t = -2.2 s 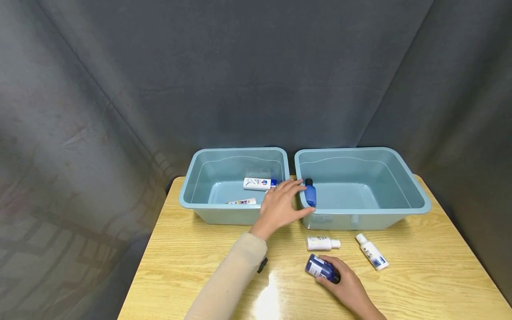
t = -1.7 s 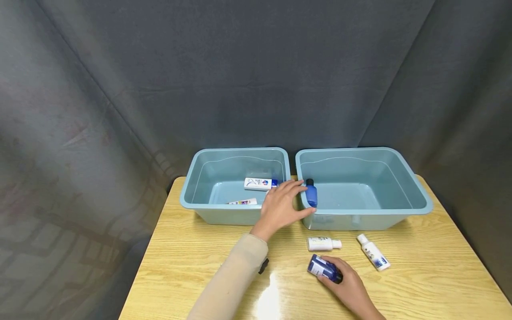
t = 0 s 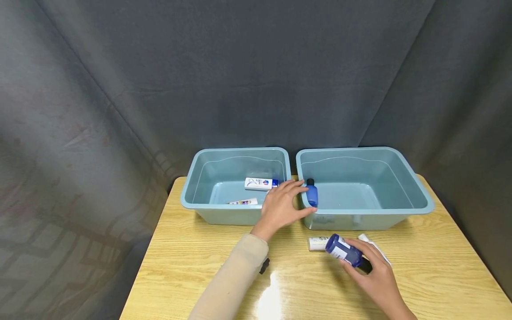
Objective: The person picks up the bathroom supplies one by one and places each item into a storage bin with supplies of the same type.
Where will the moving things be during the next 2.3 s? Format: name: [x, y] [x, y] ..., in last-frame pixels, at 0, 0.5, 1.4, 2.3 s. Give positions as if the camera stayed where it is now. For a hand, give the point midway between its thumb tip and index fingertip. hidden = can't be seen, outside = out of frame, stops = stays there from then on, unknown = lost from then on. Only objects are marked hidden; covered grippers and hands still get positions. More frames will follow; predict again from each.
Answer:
dark blue bottle with white label and black cap: [347, 252] [353, 243] [359, 216] [352, 196]
right hand: [349, 255] [354, 245] [359, 219] [352, 198]

